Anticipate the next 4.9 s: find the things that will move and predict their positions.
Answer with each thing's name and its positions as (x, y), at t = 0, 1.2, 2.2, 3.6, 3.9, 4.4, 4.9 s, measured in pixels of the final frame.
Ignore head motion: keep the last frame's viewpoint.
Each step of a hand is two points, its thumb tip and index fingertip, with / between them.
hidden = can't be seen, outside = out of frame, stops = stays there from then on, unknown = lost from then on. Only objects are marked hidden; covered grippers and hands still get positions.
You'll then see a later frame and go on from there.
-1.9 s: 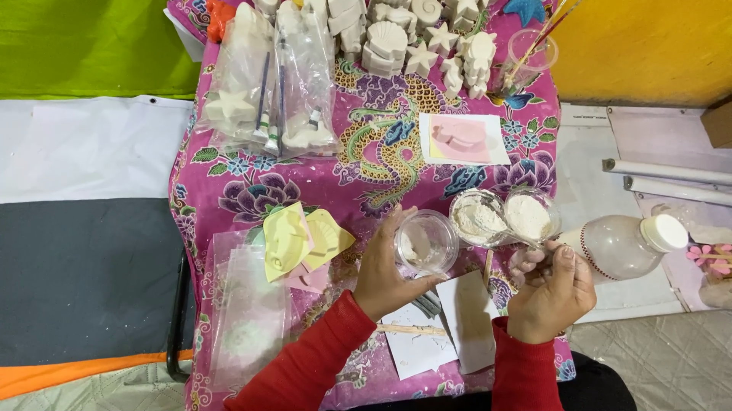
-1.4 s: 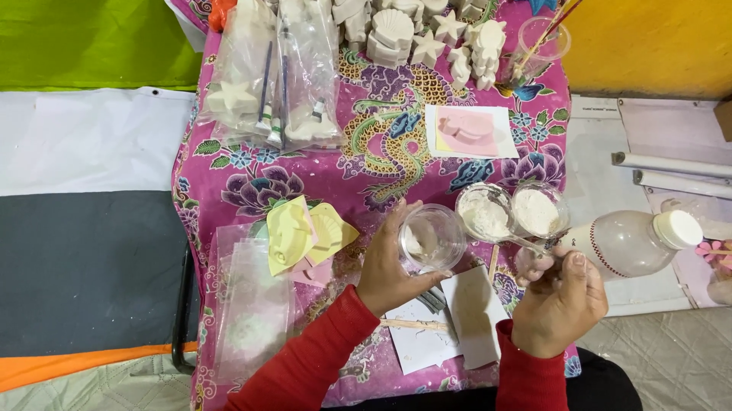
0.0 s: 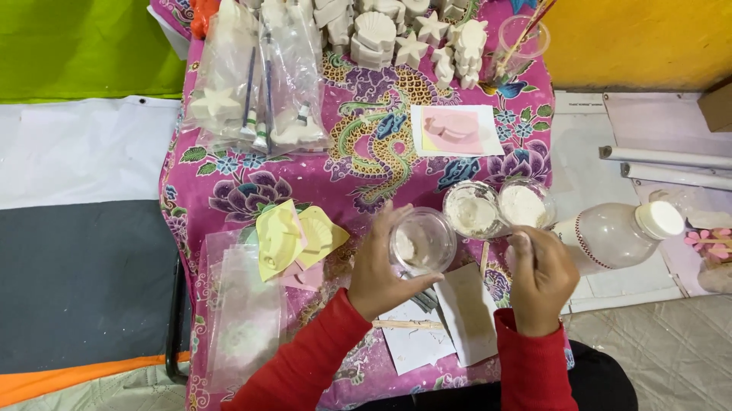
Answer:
clear plastic mixing cup: (421, 242) (421, 240) (422, 242) (388, 261) stops
clear plastic spoon: (492, 231) (491, 228) (502, 224) (477, 220) stops
left hand: (442, 275)/(401, 206) (440, 275)/(397, 202) (440, 274)/(398, 203) (413, 296)/(370, 221) (409, 295)/(359, 227) (432, 369)/(422, 351) (453, 385)/(446, 384)
right hand: (524, 233)/(514, 230) (517, 222)/(504, 220) (553, 227)/(538, 226) (478, 226)/(491, 206) (639, 311)/(588, 292) (580, 326)/(553, 347) (543, 359)/(504, 355)

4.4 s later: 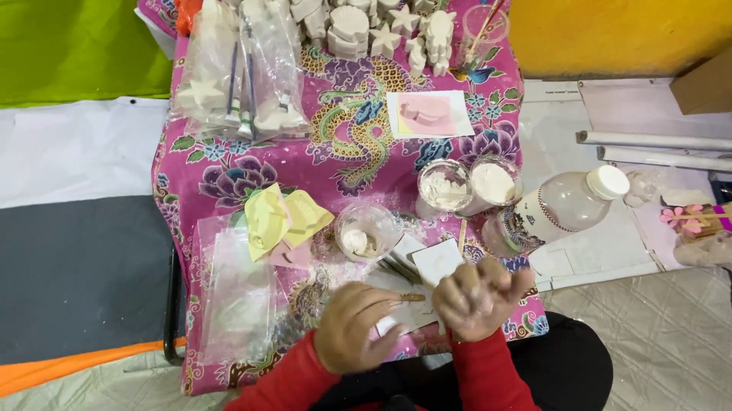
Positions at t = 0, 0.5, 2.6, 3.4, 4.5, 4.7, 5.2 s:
clear plastic bottle with label: (552, 211) (552, 211) (451, 340) (463, 274) stops
white bottle cap: (609, 182) (609, 182) (463, 290) (313, 211) (338, 274) stops
left hand: (403, 323)/(394, 307) (424, 339)/(417, 337) (397, 318)/(460, 298) (294, 209)/(306, 196) (351, 253)/(346, 222) stops
right hand: (531, 274)/(504, 290) (500, 307)/(467, 306) outside/(499, 340) (451, 314)/(474, 233) (466, 316)/(469, 233) (471, 313)/(471, 234) (469, 308)/(469, 230)

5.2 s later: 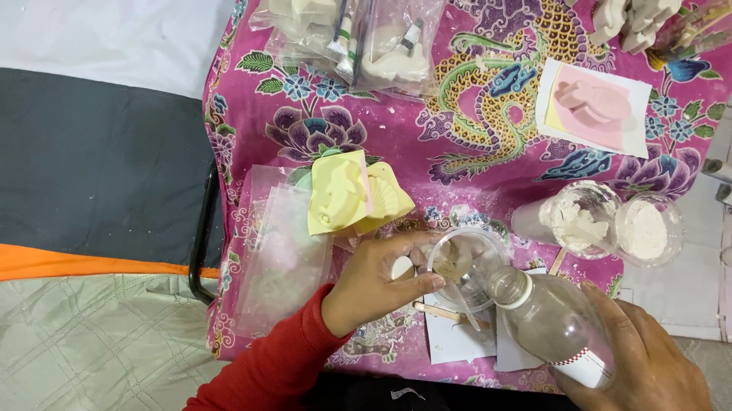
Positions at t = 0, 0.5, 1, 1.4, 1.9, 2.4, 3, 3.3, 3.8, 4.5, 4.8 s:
clear plastic bottle with label: (555, 326) (557, 325) (556, 324) (556, 324) (558, 325) (577, 327) (539, 401) outside outside outside outside
white bottle cap: (401, 268) (403, 269) (403, 269) (403, 269) (404, 269) (401, 262) (413, 305) outside outside outside outside
clear plastic spoon: (464, 300) (464, 302) (464, 302) (464, 302) (466, 303) (467, 286) (479, 312) hidden hidden hidden hidden
left hand: (442, 281)/(441, 236) (442, 282)/(442, 237) (442, 282)/(443, 237) (442, 283)/(444, 237) (443, 284)/(445, 237) (437, 269)/(441, 229) (400, 316)/(419, 270) outside/(526, 393) outside outside outside
right hand: (552, 372)/(591, 286) (558, 372)/(595, 283) (558, 373)/(595, 283) (555, 368)/(593, 283) (557, 371)/(595, 284) (544, 373)/(611, 283) outside/(576, 350) outside/(548, 382) outside outside outside/(580, 406)

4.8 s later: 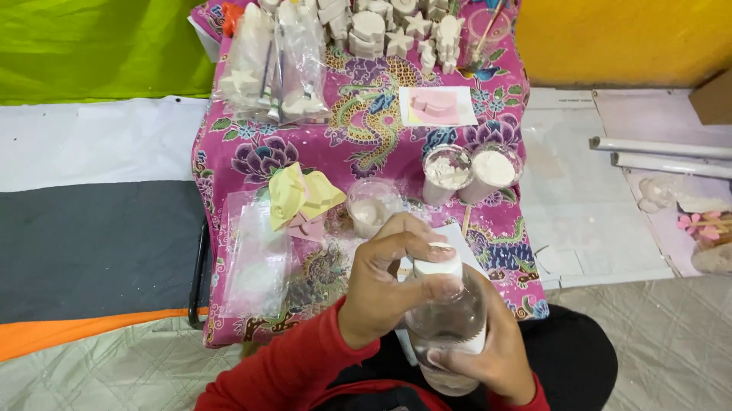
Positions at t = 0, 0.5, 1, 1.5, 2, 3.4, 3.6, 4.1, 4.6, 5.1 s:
clear plastic mixing cup: (373, 205) (373, 205) (373, 205) (373, 205) (378, 204) (372, 213) (369, 211) (375, 214) (381, 219) (376, 215)
clear plastic bottle with label: (447, 323) (447, 309) (472, 330) (565, 197) (552, 195) (511, 179) stops
white bottle cap: (438, 266) (435, 268) (501, 291) (619, 171) (602, 169) hidden hidden hidden hidden hidden
left hand: (457, 290)/(446, 262) (447, 296)/(439, 266) (452, 326)/(467, 258) (374, 244)/(330, 191) (401, 236)/(337, 167) (383, 221)/(356, 203) (387, 232)/(351, 200) (389, 243)/(371, 202) (396, 247)/(383, 212) (390, 237)/(371, 210)
right hand: (431, 352)/(459, 265) (424, 334)/(461, 254) (491, 298)/(528, 224) (529, 195)/(616, 185) (516, 194)/(608, 185) (377, 215)/(378, 213) (379, 216)/(378, 214) (384, 241)/(370, 232) (389, 225)/(391, 225) (381, 229)/(376, 225)

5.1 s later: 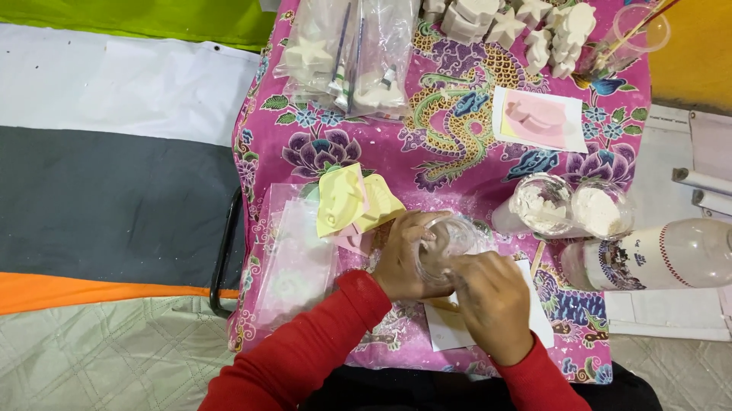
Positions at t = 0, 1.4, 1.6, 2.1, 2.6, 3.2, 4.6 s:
clear plastic spoon: (440, 259) (442, 253) (445, 257) (457, 257) (448, 242) (444, 242) (449, 247)
right hand: (452, 269)/(447, 264) (456, 288)/(445, 275) (465, 263)/(456, 261) (471, 262)/(465, 253) (467, 250)/(458, 251) (460, 262)/(447, 258) (465, 255)/(459, 260)

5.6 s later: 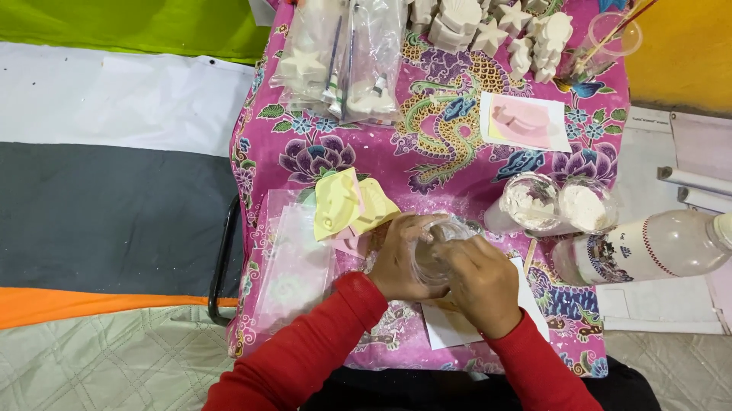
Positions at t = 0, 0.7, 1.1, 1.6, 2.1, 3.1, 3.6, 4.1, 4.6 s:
clear plastic mixing cup: (441, 249) (446, 253) (440, 250) (438, 245) (438, 237) (449, 228) stops
clear plastic bottle with label: (640, 249) (640, 249) (640, 249) (640, 249) (653, 253) (576, 384) (564, 324) (552, 296) (528, 290)
white bottle cap: (724, 231) (724, 231) (724, 231) (724, 231) outside outside (646, 316) (437, 217) (398, 254)
clear plastic spoon: (438, 239) (440, 263) (431, 250) (434, 260) (435, 254) hidden hidden hidden (442, 254)
left hand: (453, 281)/(438, 228) (462, 287)/(449, 232) (444, 286)/(431, 220) (442, 284)/(434, 219) (453, 270)/(423, 200) (658, 380)/outside (626, 339)/(644, 266) (460, 236)/(444, 198) (412, 301)/(424, 243)
right hand: (449, 251)/(444, 258) (451, 264)/(448, 260) (434, 286)/(428, 261) (440, 292)/(442, 265) (594, 253)/(716, 276) (595, 371)/(651, 291) (534, 357)/(599, 277) (539, 345)/(587, 265) (530, 335)/(553, 259)

